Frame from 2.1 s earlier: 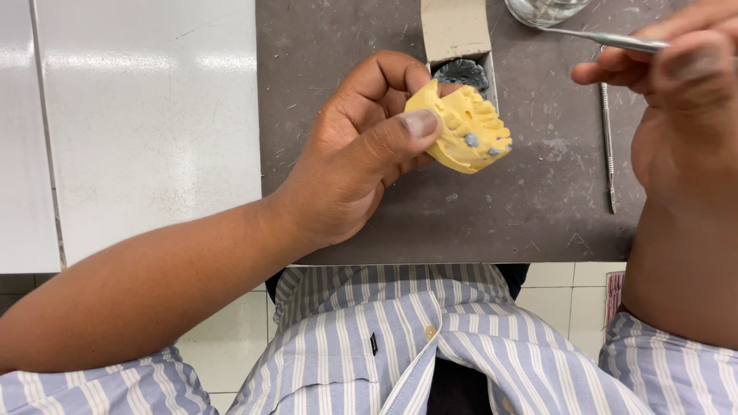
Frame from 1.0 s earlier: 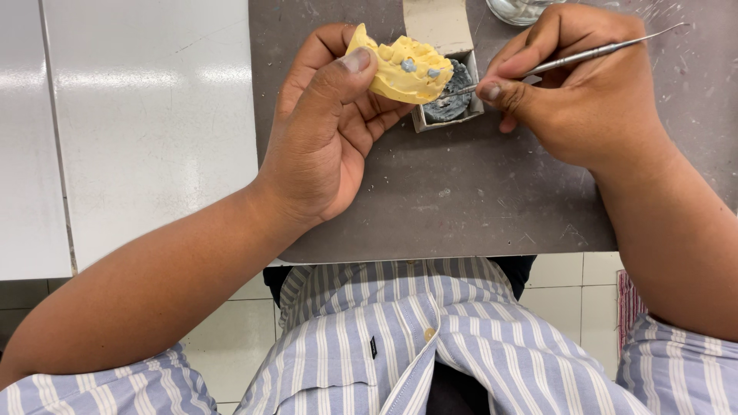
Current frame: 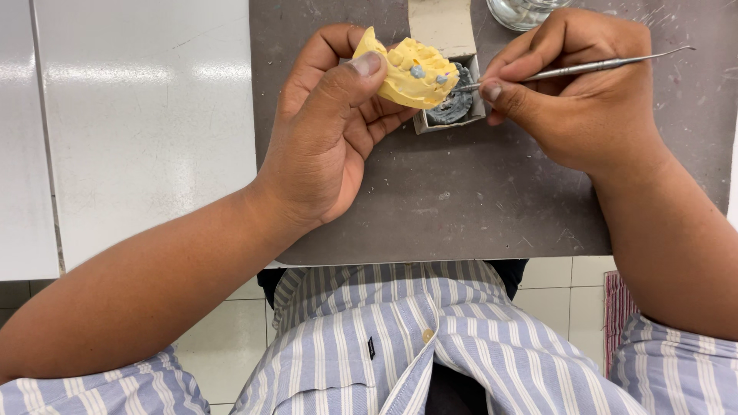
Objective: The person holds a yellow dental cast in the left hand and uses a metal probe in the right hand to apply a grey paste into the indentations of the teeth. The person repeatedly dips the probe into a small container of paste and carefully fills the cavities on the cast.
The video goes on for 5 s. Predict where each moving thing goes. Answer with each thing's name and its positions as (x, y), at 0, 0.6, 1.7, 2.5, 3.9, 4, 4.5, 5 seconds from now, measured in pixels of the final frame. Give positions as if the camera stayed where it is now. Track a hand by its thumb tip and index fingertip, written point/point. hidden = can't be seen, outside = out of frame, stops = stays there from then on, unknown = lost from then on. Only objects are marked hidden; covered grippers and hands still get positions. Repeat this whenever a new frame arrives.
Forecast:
yellow dental cast: (412, 73) (408, 66) (428, 90) (448, 155) (442, 200) (443, 200) (444, 201) (475, 172)
metal dental probe with curved tips: (571, 70) (619, 65) hidden (630, 131) (598, 186) (598, 185) (609, 179) (713, 10)
left hand: (366, 71)/(377, 59) (367, 61)/(380, 42) (379, 74)/(403, 54) (423, 103)/(466, 103) (446, 132)/(494, 166) (447, 134)/(492, 165) (446, 134)/(494, 167) (445, 162)/(463, 143)
right hand: (486, 76)/(517, 78) (525, 67)/(544, 70) (680, 6)/(676, 1) (630, 136)/(682, 120) (595, 199)/(641, 207) (598, 195)/(645, 202) (623, 200)/(662, 193) outside/(707, 54)

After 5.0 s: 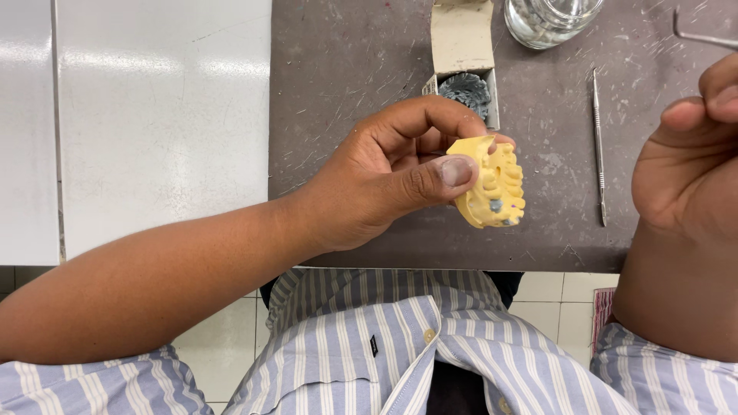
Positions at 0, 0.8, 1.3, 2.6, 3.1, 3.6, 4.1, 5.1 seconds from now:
yellow dental cast: (489, 184) (470, 152) (485, 142) (405, 48) (426, 68) (433, 80) (438, 54) (434, 64)
metal dental probe with curved tips: (721, 43) (572, 131) (583, 139) (575, 95) (557, 103) (581, 86) outside outside
left hand: (461, 172)/(477, 155) (440, 183)/(422, 158) (443, 186)/(440, 143) (394, 85)/(380, 8) (417, 104)/(399, 19) (422, 109)/(419, 32) (421, 80)/outside (418, 89)/(433, 2)
right hand: outside/(713, 84) (489, 196)/(538, 142) (504, 196)/(540, 152) (502, 107)/(518, 101) (496, 109)/(509, 108) (523, 96)/(527, 91) outside outside/(723, 2)

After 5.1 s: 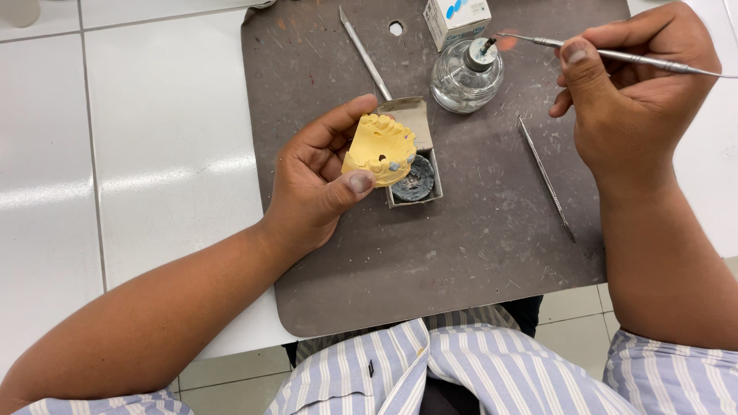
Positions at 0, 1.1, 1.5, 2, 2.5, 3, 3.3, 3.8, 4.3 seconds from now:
yellow dental cast: (382, 150) (392, 156) (392, 168) (394, 176) (394, 178) (398, 181) (401, 182) stops
metal dental probe with curved tips: (623, 56) (579, 109) (526, 160) (529, 177) (536, 179) (539, 183) (544, 184) (547, 187) (550, 187)
left hand: (371, 174)/(371, 104) (370, 178)/(387, 113) (362, 192)/(392, 128) (368, 200)/(397, 132) (368, 207)/(398, 134) (374, 208)/(403, 136) (379, 210)/(405, 139) (384, 211)/(407, 141) (385, 213)/(407, 140)
right hand: (581, 54)/(592, 55) (556, 117)/(575, 114) (504, 166)/(528, 148) (510, 179)/(536, 161) (520, 185)/(541, 161) (526, 192)/(547, 168) (533, 191)/(550, 169) stops

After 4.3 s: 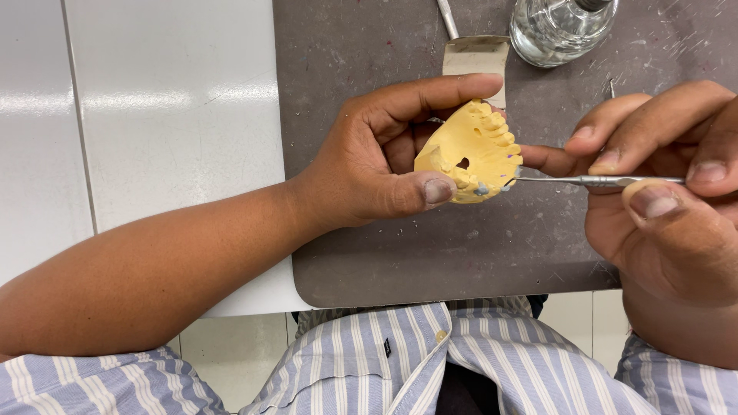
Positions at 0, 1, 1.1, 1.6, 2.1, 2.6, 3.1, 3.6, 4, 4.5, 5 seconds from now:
yellow dental cast: (469, 153) (471, 151) (471, 151) (471, 152) (473, 153) (472, 153) (423, 118) (412, 86) (408, 89) (417, 94) (421, 101)
metal dental probe with curved tips: (663, 182) (648, 188) (647, 188) (646, 188) (643, 190) (642, 189) (668, 118) (596, 80) (698, 71) outside outside
left hand: (446, 189)/(478, 95) (446, 183)/(478, 93) (446, 183)/(478, 93) (446, 187)/(479, 95) (446, 187)/(479, 95) (445, 187)/(480, 95) (383, 89)/(457, 75) (367, 53)/(447, 45) (368, 55)/(444, 48) (382, 67)/(436, 42) (398, 88)/(438, 43)
right hand: (634, 180)/(678, 159) (621, 193)/(660, 173) (620, 197)/(654, 178) (622, 195)/(656, 175) (617, 193)/(654, 169) (615, 193)/(656, 173) (609, 117)/(627, 105) (499, 110)/(527, 108) (594, 82)/(617, 83) (708, 50)/(723, 56) (715, 38)/(730, 41)

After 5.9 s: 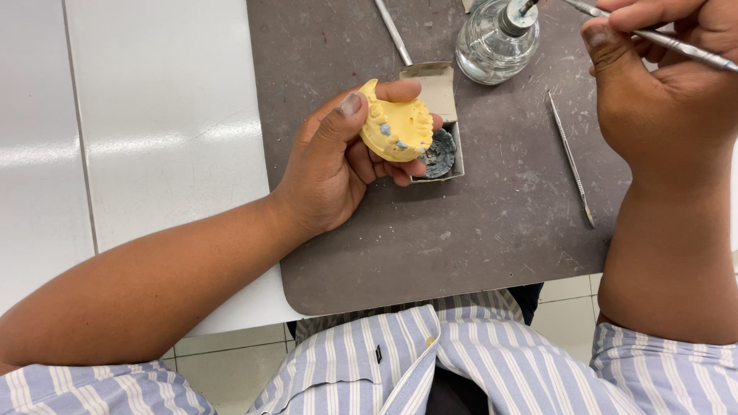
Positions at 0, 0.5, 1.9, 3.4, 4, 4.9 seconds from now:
yellow dental cast: (395, 127) (400, 132) (430, 200) (432, 199) (432, 197) (436, 202)
metal dental probe with curved tips: (663, 40) (668, 32) (528, 199) (528, 200) (525, 199) (539, 204)
left hand: (353, 92)/(415, 86) (349, 97)/(428, 98) (410, 145)/(476, 149) (414, 143)/(480, 148) (415, 141)/(490, 141) (423, 152)/(495, 151)
right hand: (627, 50)/(635, 46) (625, 47)/(631, 43) (507, 212)/(529, 193) (509, 211)/(518, 195) (503, 209)/(514, 199) (525, 216)/(537, 207)

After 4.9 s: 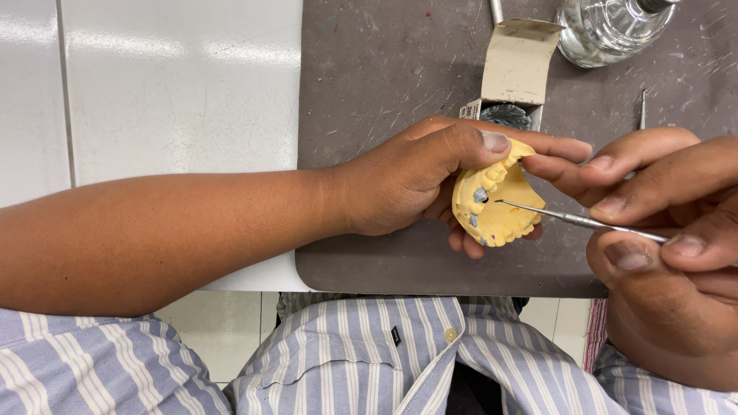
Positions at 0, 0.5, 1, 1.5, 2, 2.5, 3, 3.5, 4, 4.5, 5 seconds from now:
yellow dental cast: (495, 197) (496, 198) (495, 198) (495, 198) (495, 198) (442, 74) (454, 89) (455, 87) (453, 88) (507, 118) (512, 125)
metal dental probe with curved tips: (646, 236) (633, 241) (631, 243) (629, 243) (633, 240) (682, 122) (652, 96) (644, 136) (674, 134) (705, 132) outside
left hand: (505, 137)/(578, 152) (507, 139)/(578, 150) (505, 135)/(577, 153) (501, 138)/(575, 152) (506, 137)/(580, 152) (404, 7)/(496, 1) (422, 29)/(504, 20) (423, 36)/(497, 25) (421, 45)/(491, 21) (479, 161)/(514, 55) (473, 152)/(512, 65)
right hand: (606, 239)/(662, 246) (600, 247)/(629, 255) (592, 239)/(626, 239) (591, 238)/(631, 246) (601, 242)/(638, 249) (598, 120)/(621, 136) (533, 116)/(572, 113) (521, 133)/(559, 139) (728, 83)/outside outside outside

